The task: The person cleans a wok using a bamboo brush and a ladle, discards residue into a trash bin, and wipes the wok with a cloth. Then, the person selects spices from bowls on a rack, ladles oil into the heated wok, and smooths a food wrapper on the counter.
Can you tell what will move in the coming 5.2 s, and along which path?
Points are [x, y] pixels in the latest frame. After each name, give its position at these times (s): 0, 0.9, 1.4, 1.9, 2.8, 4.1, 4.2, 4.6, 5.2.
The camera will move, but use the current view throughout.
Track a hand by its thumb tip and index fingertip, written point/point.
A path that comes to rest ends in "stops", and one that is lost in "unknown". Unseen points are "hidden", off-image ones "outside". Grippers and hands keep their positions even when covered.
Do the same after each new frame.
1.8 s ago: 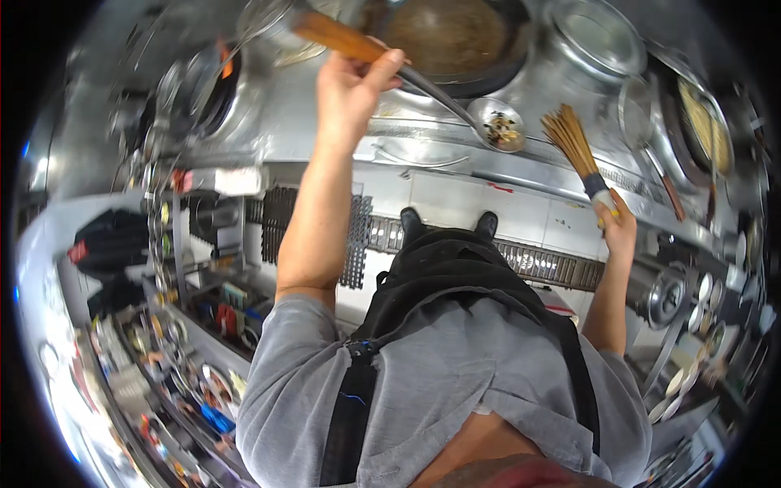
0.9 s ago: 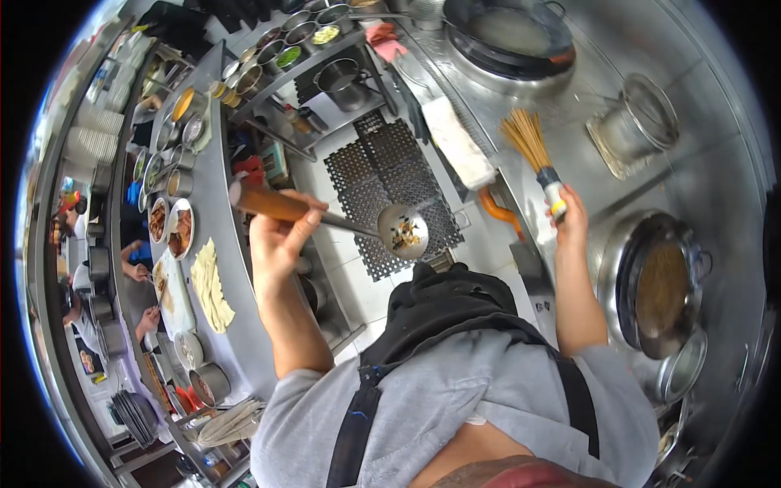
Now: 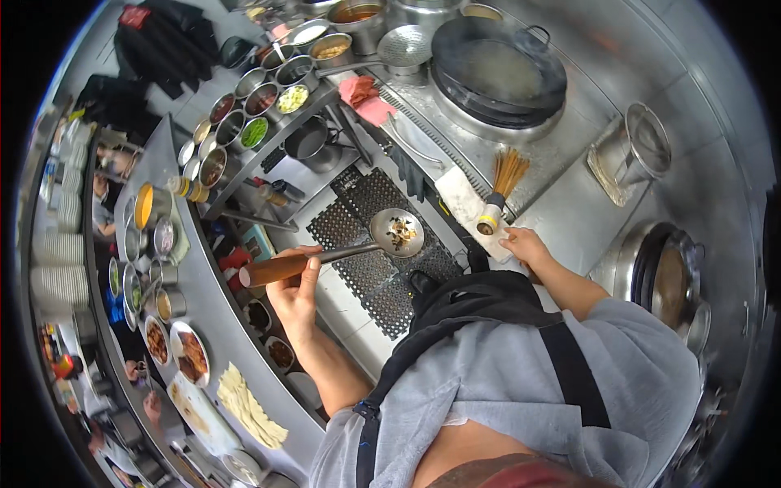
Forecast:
steel ladle with wooden handle: [342, 253] [398, 254] [409, 293] [433, 297] [405, 449] outside outside outside outside
left hand: [315, 260]/[304, 251] [343, 241]/[333, 233] [360, 294]/[345, 283] [388, 303]/[373, 294] [379, 476]/[368, 470] outside outside outside outside
right hand: [501, 240]/[505, 227] [583, 285]/[580, 281] [577, 283]/[573, 281] [583, 282]/[581, 278] [472, 313]/[468, 307] outside outside outside outside

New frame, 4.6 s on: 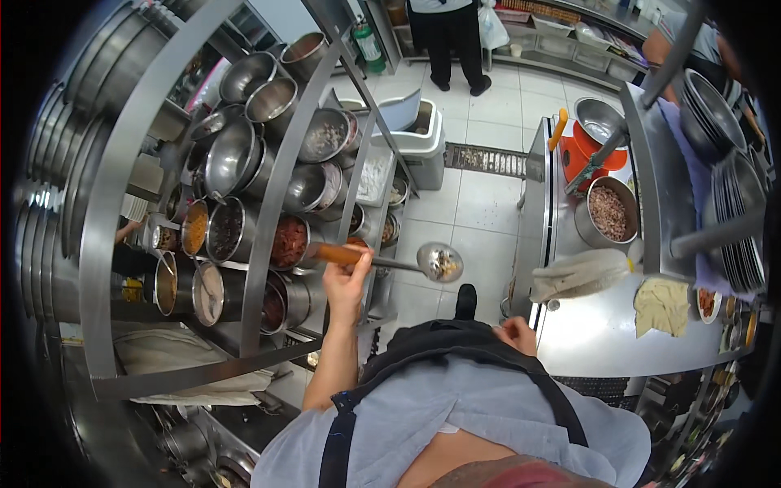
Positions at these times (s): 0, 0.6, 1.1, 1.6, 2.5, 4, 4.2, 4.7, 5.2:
steel ladle with wooden handle: [393, 262] [457, 166] [482, 160] [475, 130] [444, 142] [477, 353] [474, 416] outside outside
left hand: [368, 253]/[366, 249] [460, 186]/[454, 171] [418, 193]/[418, 186] [396, 260]/[393, 260] [389, 283]/[385, 284] [405, 297]/[405, 296] [432, 308]/[433, 306] [519, 398]/[519, 396] [595, 436]/[597, 430]
right hand: [498, 328]/[506, 330] [461, 176]/[451, 180] [482, 179]/[479, 186] [481, 145]/[481, 148] [479, 159]/[466, 147] [455, 373]/[459, 371] [452, 422]/[454, 423] [557, 480]/[562, 483] outside

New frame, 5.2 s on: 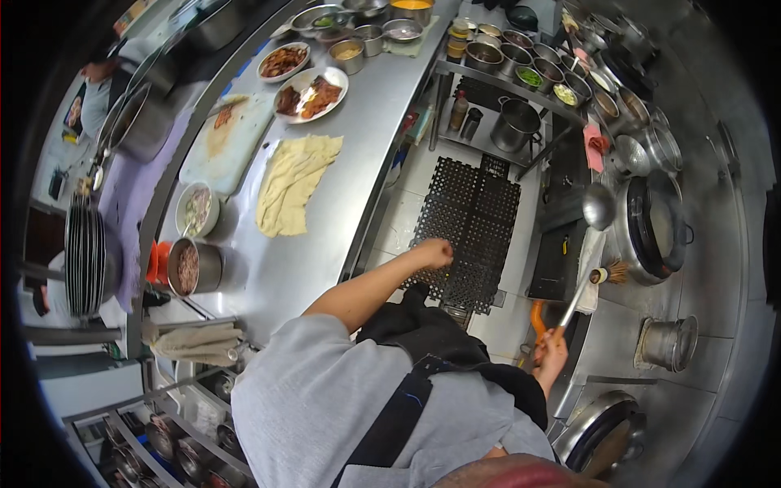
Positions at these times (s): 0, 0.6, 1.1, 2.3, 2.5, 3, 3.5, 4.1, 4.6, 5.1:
steel ladle with wooden handle: [580, 283] [657, 259] [658, 237] [656, 222] [662, 216] [677, 244] [669, 227] [670, 253] [673, 233] [665, 236]
left hand: [450, 262]/[447, 255] [412, 244]/[407, 242] [440, 251]/[436, 252] [428, 159]/[425, 164] [440, 169]/[437, 172] [518, 158]/[517, 162] [475, 172]/[472, 173] [460, 182]/[454, 183] [517, 170]/[514, 170] [454, 178]/[451, 180]
right hand: [548, 333]/[550, 332] [642, 288]/[649, 283] [648, 243]/[648, 246] [644, 248]/[650, 247] [643, 235]/[642, 237] [650, 274]/[662, 269] [643, 263]/[652, 258] [644, 297]/[656, 289] [649, 258]/[660, 255] [633, 281]/[644, 277]

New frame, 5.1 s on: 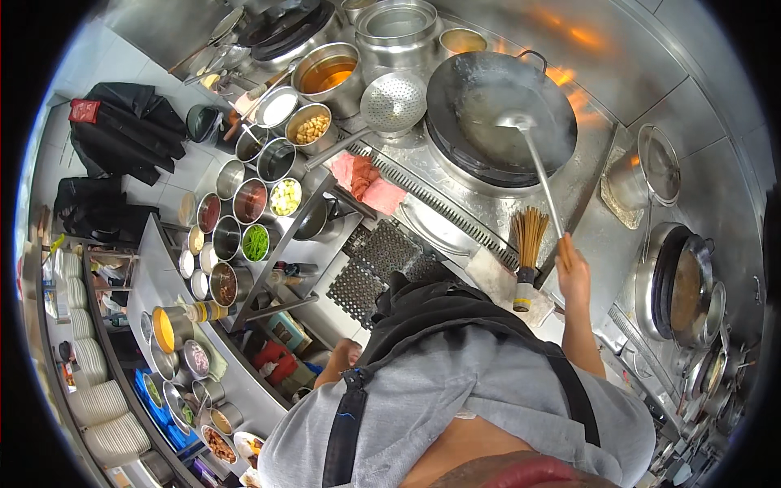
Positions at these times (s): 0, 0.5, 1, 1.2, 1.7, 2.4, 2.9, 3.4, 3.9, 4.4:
steel ladle with wooden handle: [542, 177] [526, 123] [498, 104] [504, 112] [579, 163] [555, 253] [542, 236] stops
bamboo wok brush: [527, 256] [527, 256] [527, 256] [527, 256] [527, 256] [527, 256] [501, 238] [375, 85] [557, 135] [499, 122]
perforated steel skimmer: [392, 105] [391, 107] [393, 111] [392, 113] [386, 120] [385, 117] [385, 118] [388, 87] [475, 74] [498, 133]
left hand: [356, 342]/[357, 342] [314, 167]/[308, 158] [343, 161]/[350, 167] [354, 166]/[362, 166] [357, 174]/[363, 174] [357, 171]/[363, 174] [341, 187]/[344, 183] [330, 184]/[336, 172] [392, 120]/[398, 112] [427, 137]/[428, 139]
right hand: [560, 259]/[567, 234] [537, 193]/[547, 174] [530, 180]/[529, 173] [508, 202]/[521, 181] [567, 259]/[579, 235] [540, 315]/[546, 308] [507, 294]/[524, 272] [401, 130]/[406, 101] [550, 168]/[569, 164] [519, 157]/[533, 142]

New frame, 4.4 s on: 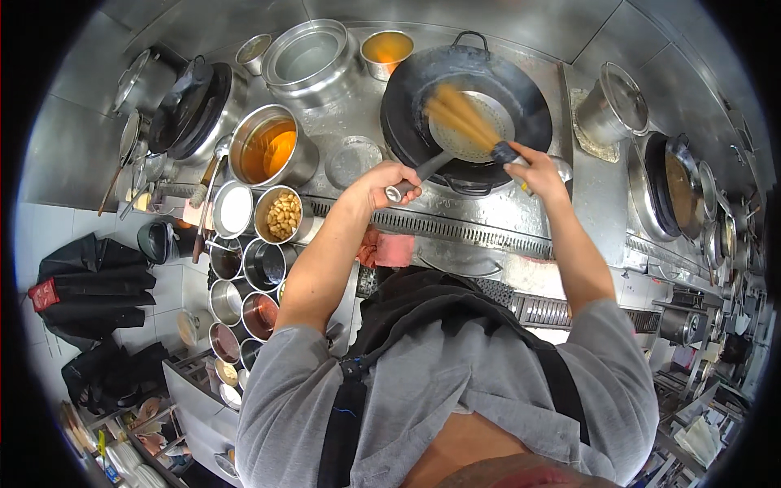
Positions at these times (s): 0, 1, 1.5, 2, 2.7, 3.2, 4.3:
bamboo wok brush: [476, 129] [500, 126] [489, 105] [518, 124] [511, 86] [524, 124] [473, 142]
perforated steel skimmer: [467, 132] [465, 138] [463, 136] [436, 116] [474, 135] [437, 113] [322, 136]
left hand: [418, 181]/[418, 182] [421, 192]/[421, 194] [421, 199]/[419, 199] [398, 211]/[398, 202] [434, 195]/[433, 196] [408, 205]/[407, 200] [335, 265]/[322, 242]
right hand: [514, 163]/[518, 139] [532, 150]/[522, 129] [518, 136]/[513, 117] [551, 158]/[547, 134] [530, 121]/[536, 102] [553, 156]/[552, 137] [518, 164]/[515, 144]

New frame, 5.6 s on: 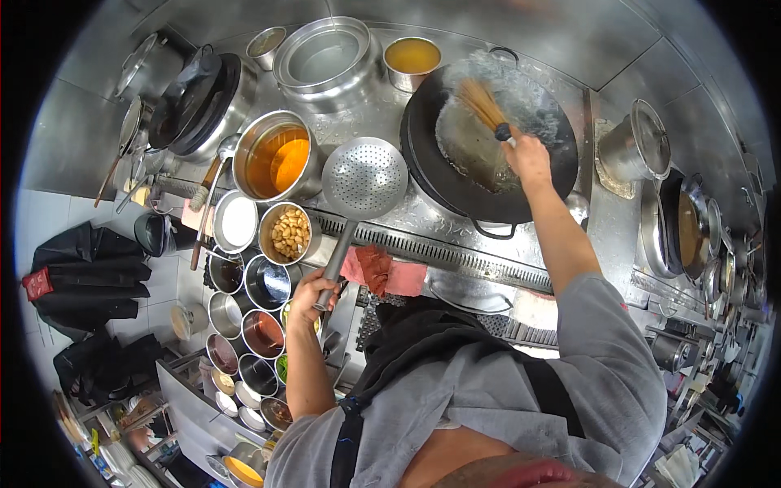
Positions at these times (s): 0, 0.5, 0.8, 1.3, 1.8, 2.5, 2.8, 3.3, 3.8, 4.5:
bamboo wok brush: [488, 112] [528, 114] [477, 149] [489, 120] [503, 111] [479, 104] [460, 120] [505, 175] [487, 151] [466, 166]
left hand: [333, 282]/[335, 275] [369, 274]/[354, 261] [381, 273]/[366, 260] [386, 273]/[370, 257] [385, 274]/[370, 258] [385, 274]/[371, 258] [386, 275]/[371, 258] [386, 274]/[372, 259] [386, 273]/[371, 258] [380, 270]/[372, 256]
right hand: [507, 143]/[514, 129] [543, 145]/[550, 130] [508, 178]/[509, 157] [509, 154]/[513, 140] [520, 143]/[524, 127] [498, 139]/[505, 124] [488, 157]/[494, 138] [536, 197]/[535, 177] [517, 179]/[518, 163] [505, 196]/[503, 174]

